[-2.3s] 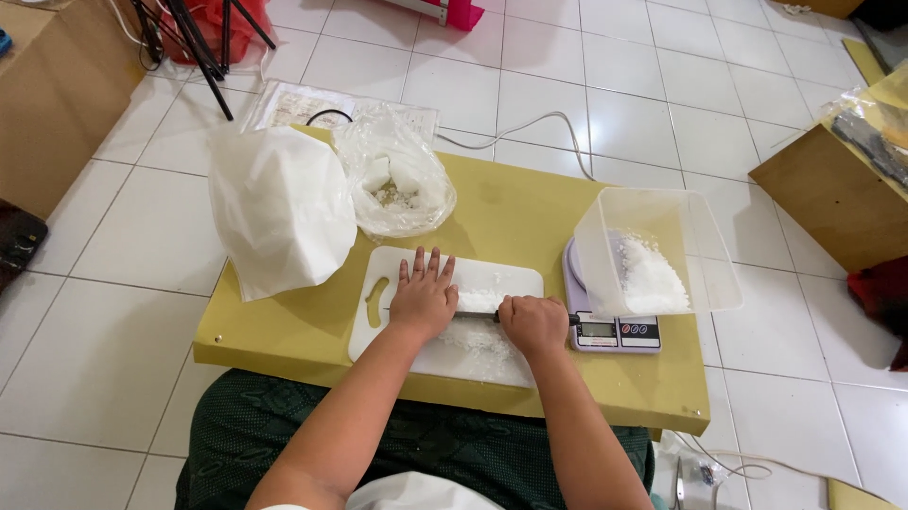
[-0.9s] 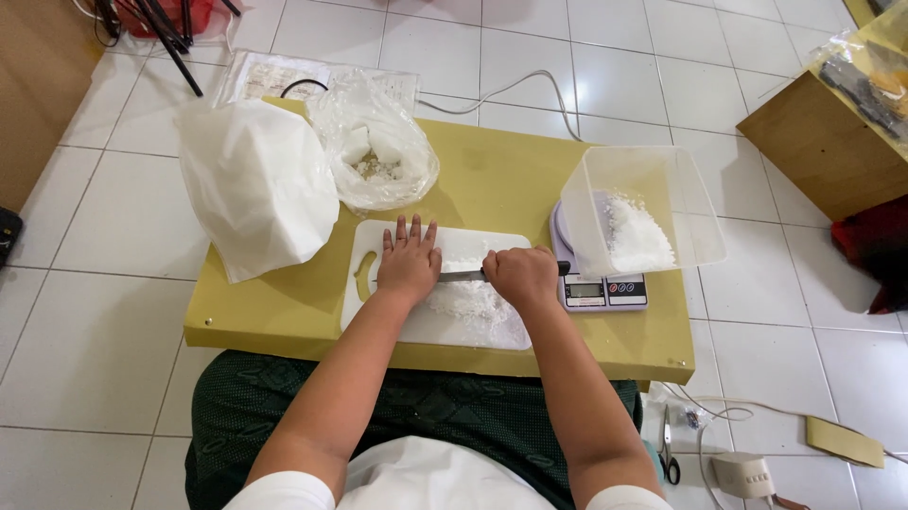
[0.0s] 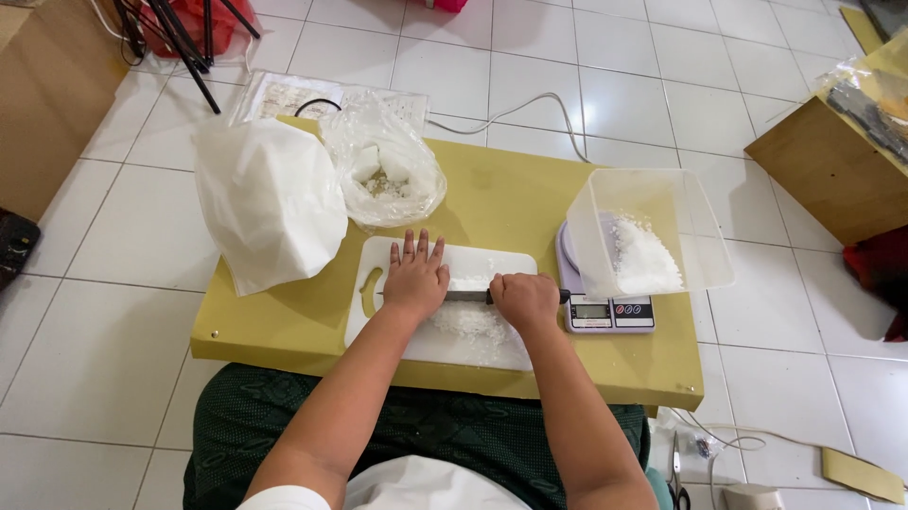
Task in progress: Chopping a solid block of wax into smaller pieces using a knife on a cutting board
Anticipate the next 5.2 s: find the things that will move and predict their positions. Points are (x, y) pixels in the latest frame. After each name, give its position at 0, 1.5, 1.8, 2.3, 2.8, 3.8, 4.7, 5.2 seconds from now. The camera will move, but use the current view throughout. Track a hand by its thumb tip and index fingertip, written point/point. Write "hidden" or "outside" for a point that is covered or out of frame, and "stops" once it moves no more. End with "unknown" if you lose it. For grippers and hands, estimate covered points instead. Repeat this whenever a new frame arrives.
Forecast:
knife with red and black handle: (482, 296) (465, 324) (453, 322) (543, 324) (505, 324) (505, 363) (492, 261) (488, 276)
left hand: (444, 268)/(440, 242) (427, 261)/(431, 235) (404, 265)/(403, 241) (427, 281)/(421, 260) (454, 288)/(454, 268) (435, 352)/(433, 342) (421, 248)/(424, 245) (411, 270)/(421, 266)
right hand: (499, 278)/(508, 291) (477, 342)/(488, 335) (470, 352)/(476, 339) (556, 354)/(556, 323) (522, 354)/(517, 326) (538, 385)/(523, 372) (522, 267)/(514, 253) (517, 271)/(504, 263)

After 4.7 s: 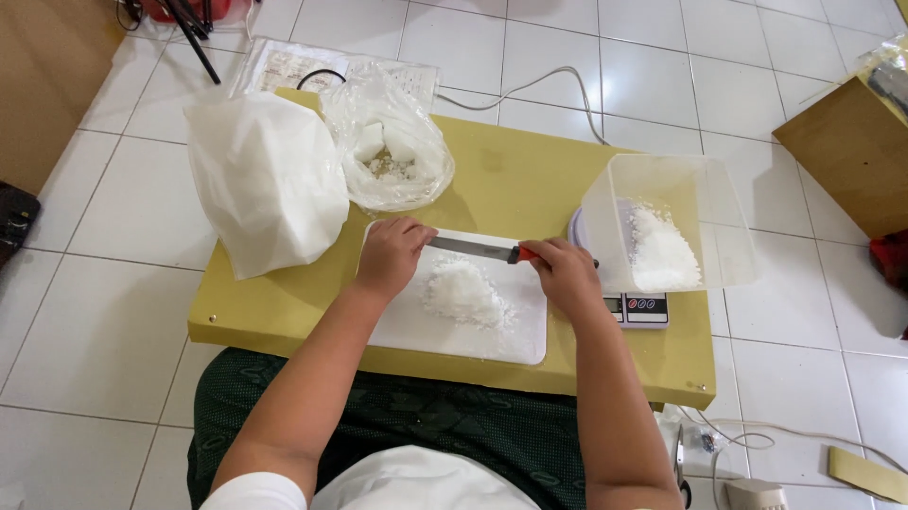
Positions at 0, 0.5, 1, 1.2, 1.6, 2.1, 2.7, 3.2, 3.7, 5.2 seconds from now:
knife with red and black handle: (501, 254) (496, 268) (493, 263) (491, 269) (480, 268) (479, 264) (479, 256) (480, 255) (480, 262) (483, 277)
left hand: (426, 238)/(429, 235) (416, 260)/(427, 256) (418, 255)/(422, 256) (422, 264)/(422, 264) (428, 242)/(423, 228) stops
right hand: (532, 261)/(524, 246) (527, 265)/(514, 256) (523, 262)/(515, 252) (517, 276)/(512, 264) (489, 263)/(510, 277) (500, 248)/(515, 262) (501, 242)/(515, 254) (503, 240)/(516, 251) (509, 253)/(518, 262) (505, 263)/(515, 280)

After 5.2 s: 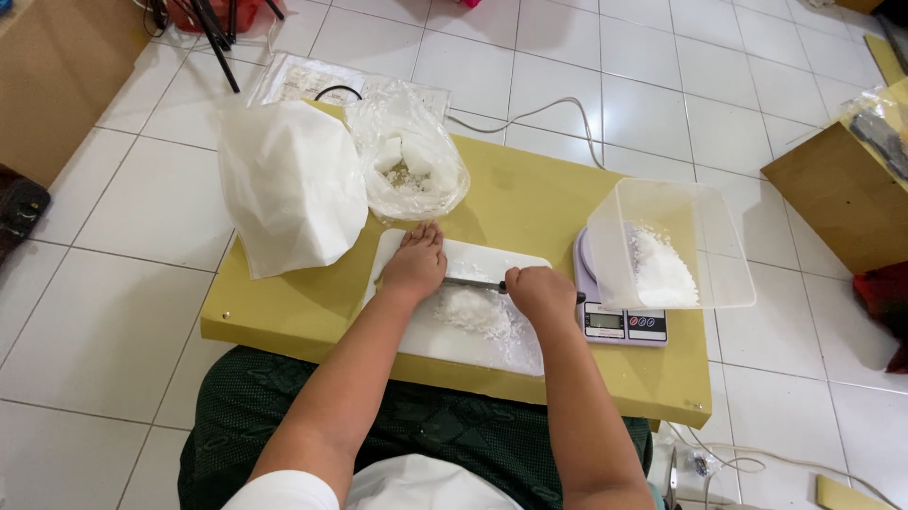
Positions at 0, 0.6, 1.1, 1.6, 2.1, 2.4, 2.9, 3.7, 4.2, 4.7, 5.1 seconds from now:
knife with red and black handle: (492, 286) (500, 282) (501, 289) (499, 292) (499, 297) (501, 289) (496, 299) (497, 298) (494, 310) (495, 312) (493, 317)
left hand: (440, 252)/(439, 235) (442, 254)/(441, 234) (444, 266)/(442, 242) (442, 262)/(441, 239) (443, 265)/(441, 241) (439, 265)/(437, 240) (438, 275)/(433, 246) (434, 278)/(431, 250) (432, 289)/(430, 259) (434, 287)/(432, 258) (430, 295)/(428, 263)
right hand: (517, 272)/(523, 290) (531, 270)/(538, 288) (526, 276)/(533, 291) (526, 279)/(531, 295) (525, 286)/(531, 304) (529, 278)/(536, 294) (523, 282)/(530, 301) (523, 283)/(531, 300) (520, 295)/(528, 310) (521, 301)/(528, 318) (524, 305)/(531, 325)

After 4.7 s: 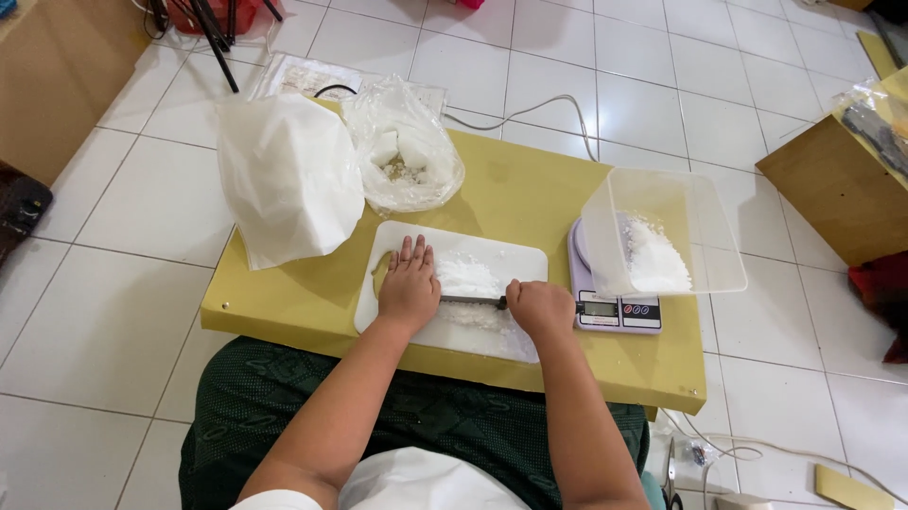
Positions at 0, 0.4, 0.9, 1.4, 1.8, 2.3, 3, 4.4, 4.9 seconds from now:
knife with red and black handle: (492, 302) (490, 306) (491, 321) (493, 314) (492, 308) (490, 306) (491, 304) (492, 294) (493, 290)
right hand: (517, 289)/(524, 307) (520, 292)/(527, 312) (514, 305)/(521, 327) (519, 300)/(528, 321) (519, 292)/(529, 314) (519, 288)/(528, 308) (517, 289)/(525, 303) (519, 282)/(527, 298) (517, 277)/(525, 294)

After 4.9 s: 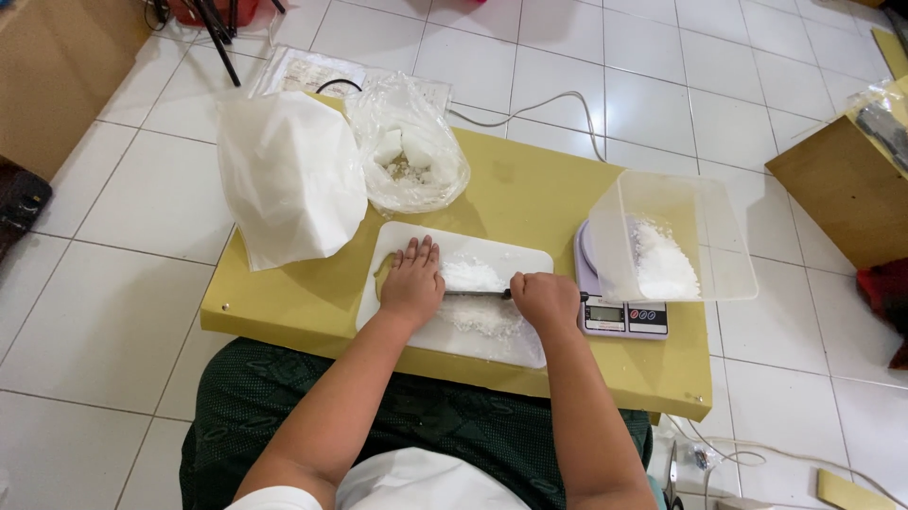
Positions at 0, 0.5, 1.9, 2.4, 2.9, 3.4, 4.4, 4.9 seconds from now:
knife with red and black handle: (497, 295) (495, 290) (493, 295) (499, 256) (501, 287) (499, 286) (524, 311) (523, 310)
left hand: (437, 275)/(435, 248) (433, 267)/(435, 242) (432, 267)/(432, 242) (442, 234)/(439, 212) (440, 269)/(439, 243) (437, 265)/(437, 240) (462, 281)/(464, 253) (461, 281)/(463, 252)
right hand: (521, 281)/(529, 299) (522, 279)/(531, 298) (517, 285)/(526, 305) (523, 240)/(530, 255) (524, 270)/(531, 290) (525, 271)/(533, 290) (551, 299)/(557, 321) (551, 295)/(557, 316)

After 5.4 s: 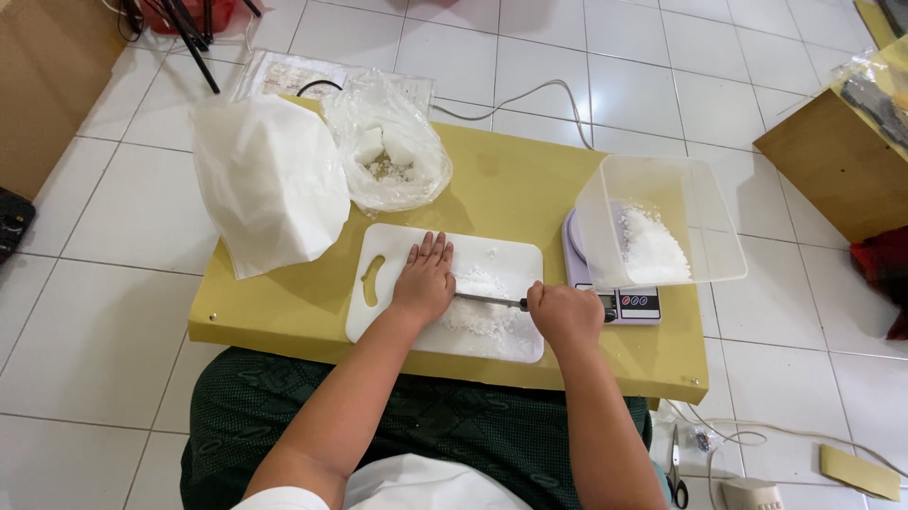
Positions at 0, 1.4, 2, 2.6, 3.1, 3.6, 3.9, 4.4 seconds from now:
knife with red and black handle: (514, 303) (524, 309) (489, 305) (504, 355) (497, 307) (496, 253) (494, 272) (483, 273)
pile of chopped white wax: (480, 306) (480, 306) (467, 308) (464, 297) (460, 284) (460, 289) stops
left hand: (448, 276)/(450, 247) (445, 288)/(431, 263) (442, 293)/(444, 262) (424, 344)/(429, 347) (425, 294)/(424, 295) (424, 239)/(424, 238) (418, 258)/(420, 261) (434, 241)/(432, 237)
right hand: (542, 289)/(547, 312) (537, 324)/(546, 331) (504, 330)/(510, 322) (531, 370)/(526, 359) (520, 315)/(519, 305) (515, 262)/(514, 251) (513, 281)/(512, 270) (505, 283)/(505, 275)

